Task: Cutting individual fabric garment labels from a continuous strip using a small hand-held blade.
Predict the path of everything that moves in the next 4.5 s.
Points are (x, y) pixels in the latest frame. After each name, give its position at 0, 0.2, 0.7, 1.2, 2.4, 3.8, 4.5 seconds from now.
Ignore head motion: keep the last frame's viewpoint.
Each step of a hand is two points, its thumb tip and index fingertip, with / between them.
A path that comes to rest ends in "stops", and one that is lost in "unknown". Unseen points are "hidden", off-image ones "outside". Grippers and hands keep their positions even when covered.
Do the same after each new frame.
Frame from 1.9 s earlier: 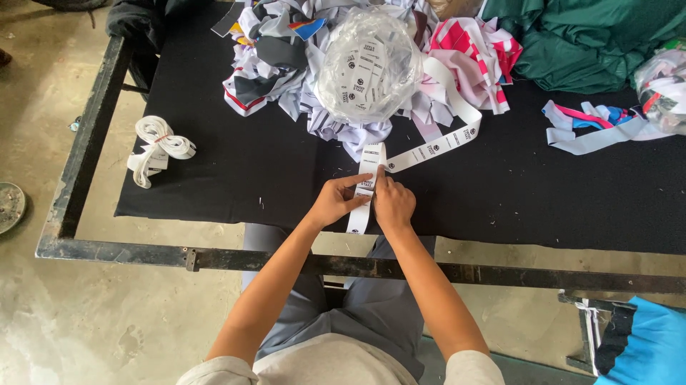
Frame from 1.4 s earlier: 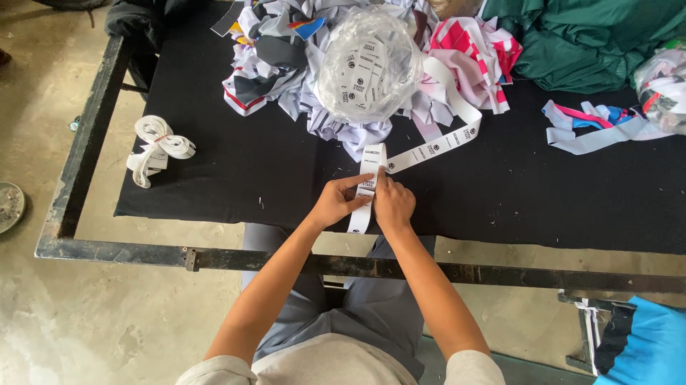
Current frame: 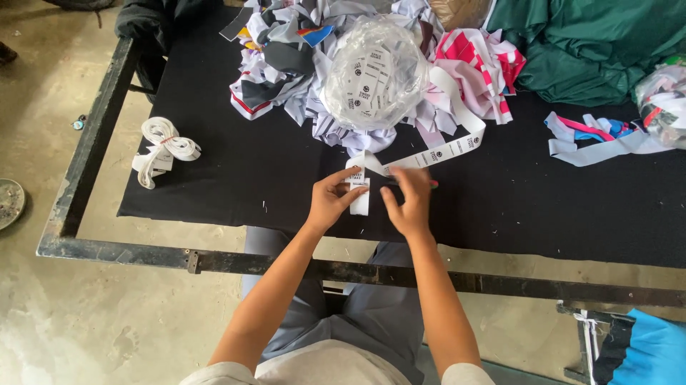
long white printed label strip: (431, 156) (426, 157) (428, 154) (428, 155) (394, 163) (422, 155) (403, 168)
cut white garment label: (359, 201) (360, 205) (382, 190) (382, 179) (366, 83) (371, 87) (371, 87)
left hand: (363, 192)/(357, 171) (369, 194)/(364, 176) (376, 203)/(374, 182) (368, 195)/(365, 185) (369, 190)/(368, 184) (340, 172)/(345, 158) (336, 183)/(342, 163)
right hand: (381, 187)/(390, 169) (369, 192)/(370, 182) (401, 178)/(401, 175) (400, 178)/(402, 176) (379, 64)/(379, 65) (362, 192)/(376, 162) (445, 170)/(441, 154)

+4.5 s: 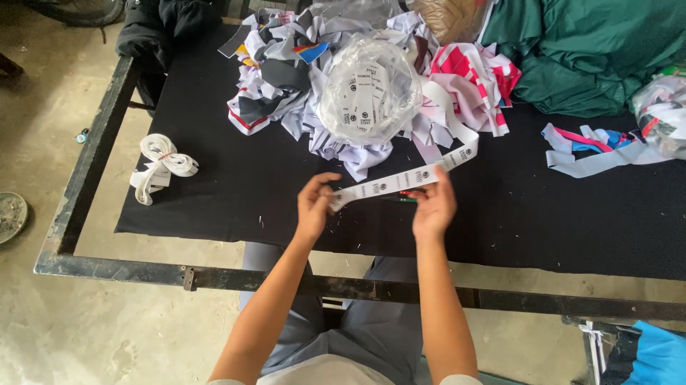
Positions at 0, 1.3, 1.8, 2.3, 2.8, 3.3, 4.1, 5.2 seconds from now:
long white printed label strip: (399, 182) (373, 175) (377, 179) (388, 187) (408, 188) (395, 170) (350, 192) (412, 176)
left hand: (332, 197)/(337, 177) (362, 207)/(363, 185) (365, 214)/(368, 202) (367, 225)/(373, 202) (368, 215)/(371, 200) (347, 193)/(350, 197) (295, 169)/(282, 161) (359, 217)/(371, 187)
right hand: (441, 184)/(437, 168) (371, 211)/(363, 202) (391, 199)/(385, 175) (429, 191)/(412, 166) (476, 206)/(465, 168) (449, 167)/(453, 146) (388, 200)/(387, 205) (363, 196)/(362, 200)

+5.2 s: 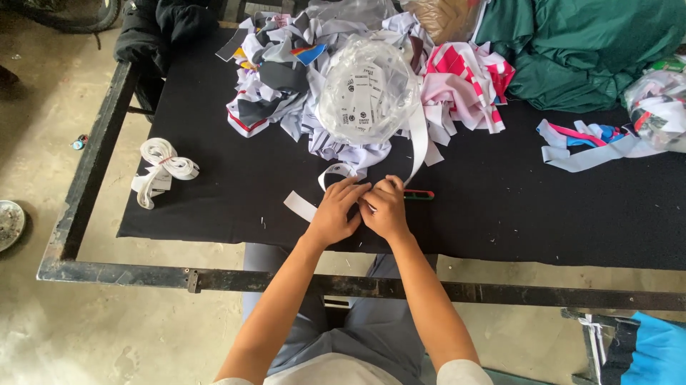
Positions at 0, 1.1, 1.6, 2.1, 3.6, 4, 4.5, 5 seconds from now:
long white printed label strip: (411, 174) (374, 192) (375, 174) (377, 171) (387, 179) (390, 174) (386, 180) (402, 182)
left hand: (360, 216)/(371, 186) (339, 190)/(344, 177) (341, 190)/(343, 177) (331, 185)/(330, 171) (356, 196)/(346, 175) (356, 201)/(347, 170) (355, 198)/(349, 177) (359, 199)/(356, 184)
right hand: (363, 195)/(362, 200) (394, 179)/(404, 166) (367, 192)/(374, 177) (351, 203)/(348, 194) (406, 179)/(407, 166) (357, 199)/(356, 199) (402, 178)/(407, 164) (412, 173)/(446, 160)

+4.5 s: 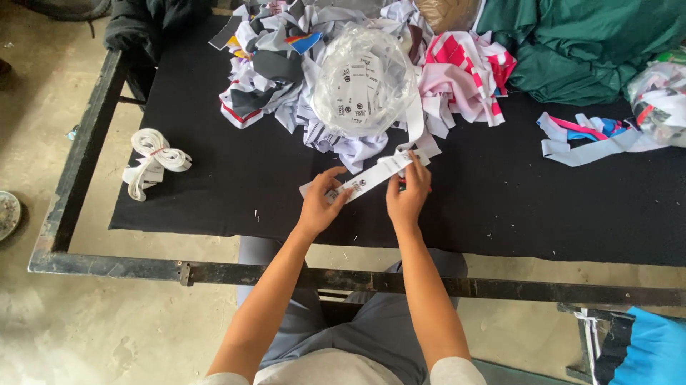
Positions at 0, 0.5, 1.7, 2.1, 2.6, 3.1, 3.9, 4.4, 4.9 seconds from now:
long white printed label strip: (381, 172) (397, 175) (398, 161) (392, 162) (386, 171) (396, 158) (360, 175) (360, 176) (388, 172)
red and green thread snips: (403, 185) (403, 185) (403, 185) (403, 185) (420, 187) (446, 184) (366, 196) (389, 188) (419, 191)
left hand: (349, 191)/(343, 169) (353, 192)/(350, 177) (330, 175)/(330, 171) (315, 170)/(313, 161) (322, 172)/(320, 159) (331, 177)/(319, 155) (322, 175)/(308, 150) (342, 181)/(338, 169) (349, 189)/(346, 174)
right hand: (398, 171)/(403, 157) (407, 166)/(442, 153) (342, 197)/(340, 193) (426, 175)/(449, 165) (405, 175)/(412, 174) (440, 173)/(448, 174) (351, 200)/(350, 187) (367, 189)/(372, 159) (423, 172)/(429, 147)

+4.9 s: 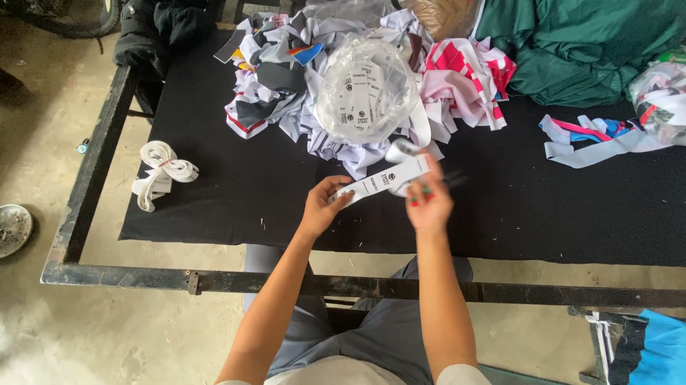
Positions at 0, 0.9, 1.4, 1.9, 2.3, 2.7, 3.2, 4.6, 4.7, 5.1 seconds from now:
long white printed label strip: (391, 178) (416, 181) stops
red and green thread snips: (420, 195) (382, 201) (380, 200) (396, 198) (397, 196) (385, 191) (379, 199) (383, 194) (387, 191) (387, 188)
left hand: (353, 195)/(350, 180) (347, 189)/(342, 172) (352, 195)/(346, 171) (349, 193)/(344, 174) (346, 192)/(342, 176) (344, 193)/(343, 184) (362, 174)/(360, 171) (341, 171)/(340, 171) (345, 173)/(343, 165) (349, 180)/(346, 164)
right hand: (426, 176)/(431, 152) (371, 196)/(370, 175) (371, 193)/(374, 169) (389, 186)/(399, 163) (387, 186)/(400, 162) (376, 189)/(378, 171) (372, 193)/(370, 171) (378, 198)/(384, 181) (386, 193)/(389, 174) (390, 187)/(386, 179)

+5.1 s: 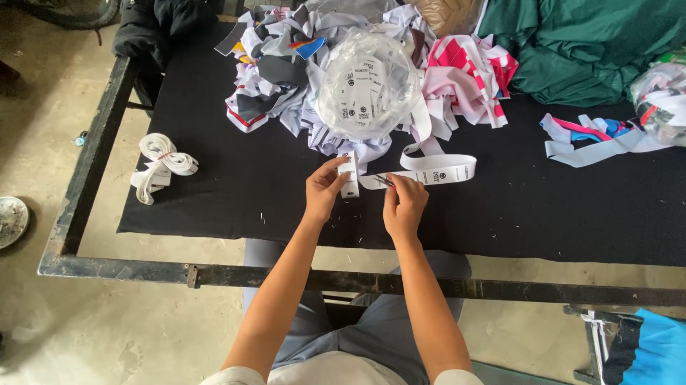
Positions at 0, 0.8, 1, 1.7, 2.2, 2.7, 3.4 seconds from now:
red and green thread snips: (387, 184) (393, 195) (396, 196) (400, 196) (397, 196) (396, 197) (406, 194)
left hand: (349, 176)/(346, 160) (365, 188)/(363, 172) (363, 187)/(361, 171) (374, 190)/(373, 179) (375, 191)/(373, 180) (372, 189)/(372, 182) (362, 183)/(359, 169)
right hand: (390, 183)/(386, 175) (379, 182)/(383, 191) (383, 181)/(386, 189) (388, 181)/(386, 189) (382, 183)/(384, 188) (379, 183)/(384, 189) (393, 180)/(394, 186)

